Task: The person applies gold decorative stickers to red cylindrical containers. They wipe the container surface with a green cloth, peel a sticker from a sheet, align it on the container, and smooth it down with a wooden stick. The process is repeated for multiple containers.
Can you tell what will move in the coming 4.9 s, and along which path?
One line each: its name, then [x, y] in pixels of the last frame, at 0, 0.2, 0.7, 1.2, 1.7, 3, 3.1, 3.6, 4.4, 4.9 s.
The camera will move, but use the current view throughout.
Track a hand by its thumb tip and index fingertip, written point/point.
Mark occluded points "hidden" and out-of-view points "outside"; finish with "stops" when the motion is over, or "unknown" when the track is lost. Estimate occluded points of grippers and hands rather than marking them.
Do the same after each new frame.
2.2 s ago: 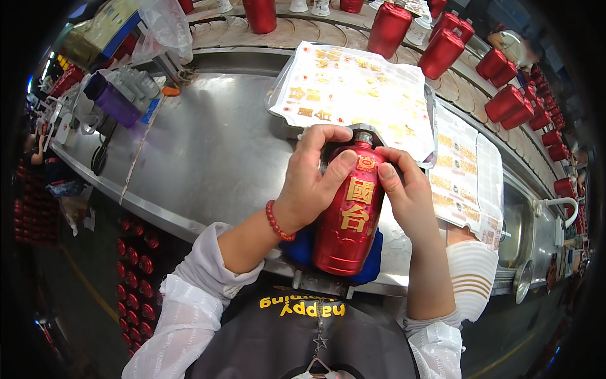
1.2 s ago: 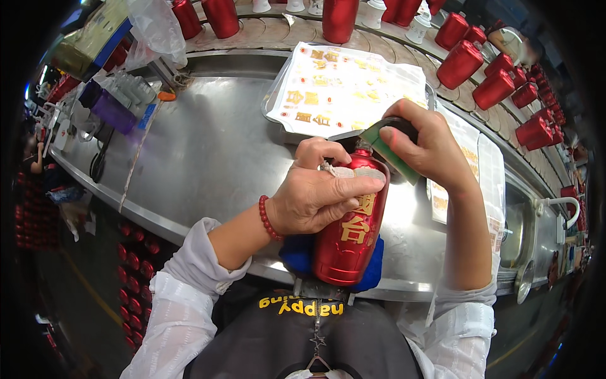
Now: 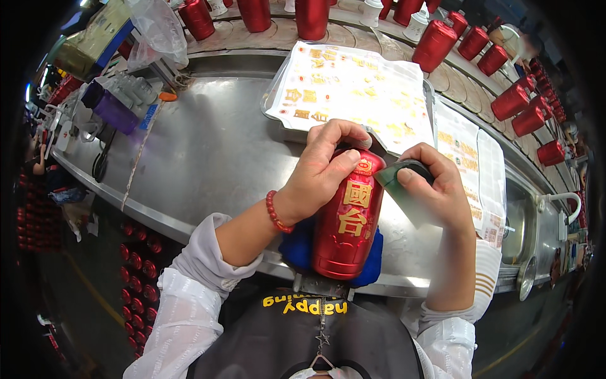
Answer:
red bottle with gold characters: [347, 212] [348, 212] [349, 209] [345, 201] [345, 199] [344, 190] [344, 190] [344, 190] [339, 190] [343, 185]
green scraper with black grip: [401, 188] [404, 185] [401, 178] [404, 167] [405, 166] [383, 202] [380, 203] [379, 205] [368, 241] [336, 218]
left hand: [353, 156]/[360, 137] [350, 158]/[360, 140] [366, 167]/[362, 138] [355, 147]/[357, 129] [350, 162]/[365, 139] [341, 175]/[322, 130] [351, 169]/[330, 127] [345, 156]/[337, 127] [331, 250]/[307, 180] [336, 251]/[313, 180]
right hand: [401, 175]/[402, 168] [403, 170]/[403, 165] [396, 162]/[395, 156] [404, 154]/[405, 152] [404, 154]/[404, 151] [390, 183]/[388, 183] [387, 185]/[385, 184] [385, 188]/[382, 186] [364, 237]/[366, 222] [343, 228]/[343, 223]

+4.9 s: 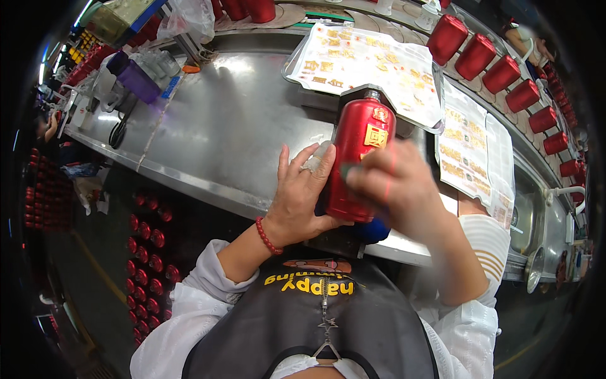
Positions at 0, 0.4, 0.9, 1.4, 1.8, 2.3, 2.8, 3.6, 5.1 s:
green scraper with black grip: [354, 180] [359, 239] hidden hidden hidden [511, 136] hidden hidden [394, 191]
wide gold dragon decal with green emblem: hidden [465, 124] [465, 124] [467, 111] [484, 99] [421, 153] [362, 188] [363, 186] [360, 182]
left hand: [351, 222]/[332, 146] [341, 232]/[349, 154] [361, 206]/[378, 174] [356, 201]/[373, 179] [370, 166]/[386, 146] [395, 173]/[413, 141] [340, 180]/[330, 186] [339, 176]/[327, 181] [349, 197]/[335, 130]
right hand: [361, 191]/[362, 183] [373, 243]/[368, 230] [479, 132]/[489, 125] [484, 113]/[490, 115] [492, 104]/[496, 104] [462, 157]/[486, 152] [408, 193]/[417, 203] [401, 192]/[409, 204] [369, 202]/[391, 158]

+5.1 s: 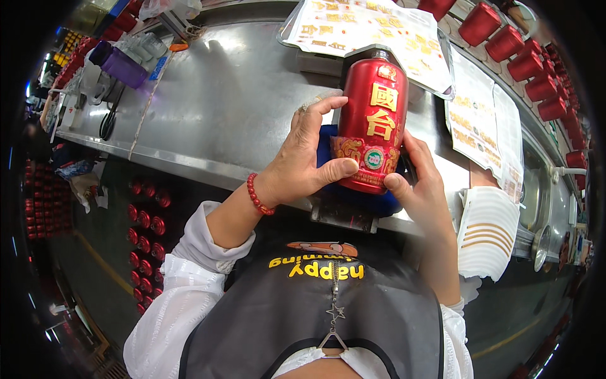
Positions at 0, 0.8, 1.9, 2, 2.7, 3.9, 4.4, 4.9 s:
green scraper with black grip: [407, 166] [419, 184] [402, 193] [402, 194] [412, 191] [397, 188] [403, 186] [406, 167]
wide gold dragon decal with green emblem: [373, 158] [370, 157] [376, 158] [376, 158] [382, 159] [367, 153] [377, 160] [347, 152]
left hand: [359, 173]/[340, 98] [351, 166]/[338, 97] [362, 171]/[344, 99] [361, 171]/[344, 99] [349, 193]/[349, 110] [364, 194]/[366, 145] [362, 183]/[353, 120] [353, 190]/[327, 120]
right hand: [381, 179]/[402, 129] [421, 179]/[427, 157] [406, 184]/[406, 174] [406, 184]/[406, 175] [411, 179]/[411, 170] [402, 176]/[405, 167] [409, 178]/[411, 162] [401, 186]/[391, 152]

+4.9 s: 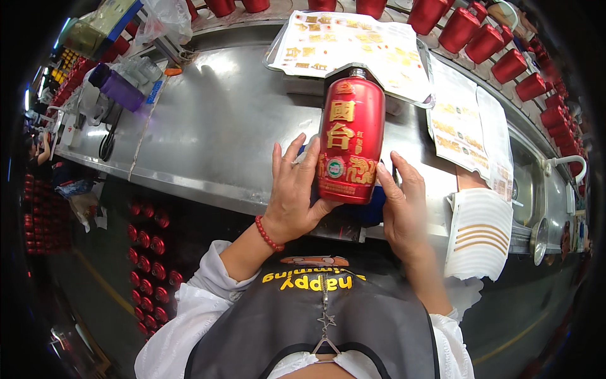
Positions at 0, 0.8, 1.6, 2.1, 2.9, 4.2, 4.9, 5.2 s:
green scraper with black grip: [395, 177] [403, 177] [384, 200] [386, 200] [388, 199] [396, 180] [365, 179] [357, 199]
wide gold dragon decal with green emblem: [337, 168] [334, 167] [349, 169] [352, 170] [362, 172] [348, 163] [335, 165] [347, 165]
left hand: [345, 204]/[317, 139] [355, 204]/[321, 131] [355, 208]/[357, 161] [360, 212]/[365, 174] [360, 207]/[360, 161] [361, 221]/[368, 206] [354, 200]/[326, 130] [350, 199]/[320, 128]
right hand: [392, 197]/[378, 164] [403, 172]/[411, 141] [390, 188]/[387, 172] [390, 189]/[389, 171] [391, 187]/[391, 171] [402, 166]/[402, 151] [378, 190]/[373, 174] [369, 197]/[361, 179]

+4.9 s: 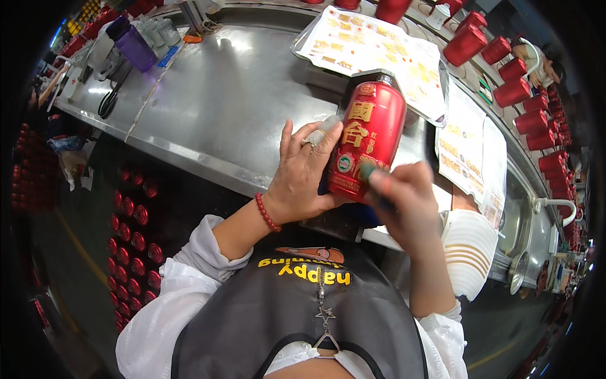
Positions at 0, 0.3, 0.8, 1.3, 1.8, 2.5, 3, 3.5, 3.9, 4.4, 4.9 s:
red bottle with gold characters: [367, 139] [365, 137] [366, 136] [367, 139] [368, 139] [356, 134] [351, 128] [358, 131] [367, 137] stops
green scraper with black grip: [373, 182] [362, 199] [348, 203] [387, 186] [388, 179] [439, 198] hidden hidden hidden hidden hidden
wide gold dragon decal with green emblem: [345, 163] [355, 165] [366, 169] [360, 164] [369, 168] [355, 160] [352, 147] [353, 154] [362, 163] stops
thin gold strip decal: hidden hidden hidden [465, 263] [465, 263] [465, 263] [451, 263] [460, 262] [397, 222] [385, 212] [395, 220]
left hand: [355, 200]/[343, 127] [351, 198]/[338, 124] [353, 197]/[336, 124] [345, 194]/[337, 124] [355, 200]/[342, 118] [333, 193]/[327, 134] [326, 183]/[319, 136] [339, 186]/[323, 127] [350, 200]/[335, 132] [368, 210]/[382, 173] [367, 216]/[387, 174]
right hand: [382, 195]/[382, 179] [373, 200]/[371, 181] [372, 194]/[369, 176] [398, 169]/[401, 159] [401, 162]/[403, 151] [437, 212]/[436, 191] [458, 269]/[460, 259] [453, 266]/[454, 267] [406, 226]/[409, 225] [391, 214]/[397, 214] [401, 214]/[407, 214]

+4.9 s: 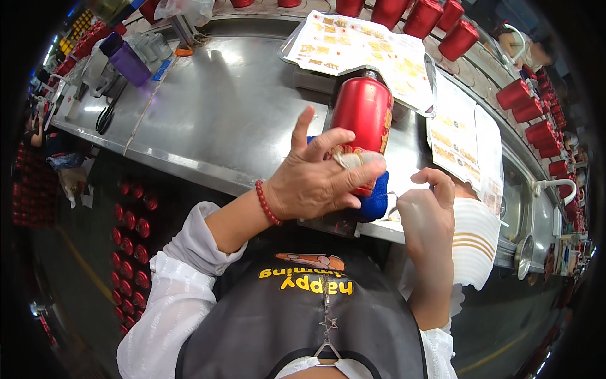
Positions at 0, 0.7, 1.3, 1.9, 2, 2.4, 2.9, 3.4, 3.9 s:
thin gold strip decal: [392, 210] [351, 195] [350, 186] [353, 186] [353, 186] [350, 187] [349, 187] [358, 192] [356, 191]
left hand: [364, 208]/[380, 165] [332, 190]/[327, 187] [331, 180]/[321, 176] [334, 182]/[323, 177] [334, 182]/[322, 177] [332, 181]/[321, 178] [316, 187]/[320, 178] [323, 206]/[339, 200] [343, 191]/[360, 165]
right hand: [398, 205]/[404, 204] [368, 199]/[380, 200] [369, 188]/[382, 192] [370, 188]/[382, 192] [369, 188]/[382, 193] [368, 190]/[379, 192] [367, 191]/[378, 193] [375, 192]/[379, 200] [376, 203]/[385, 206]

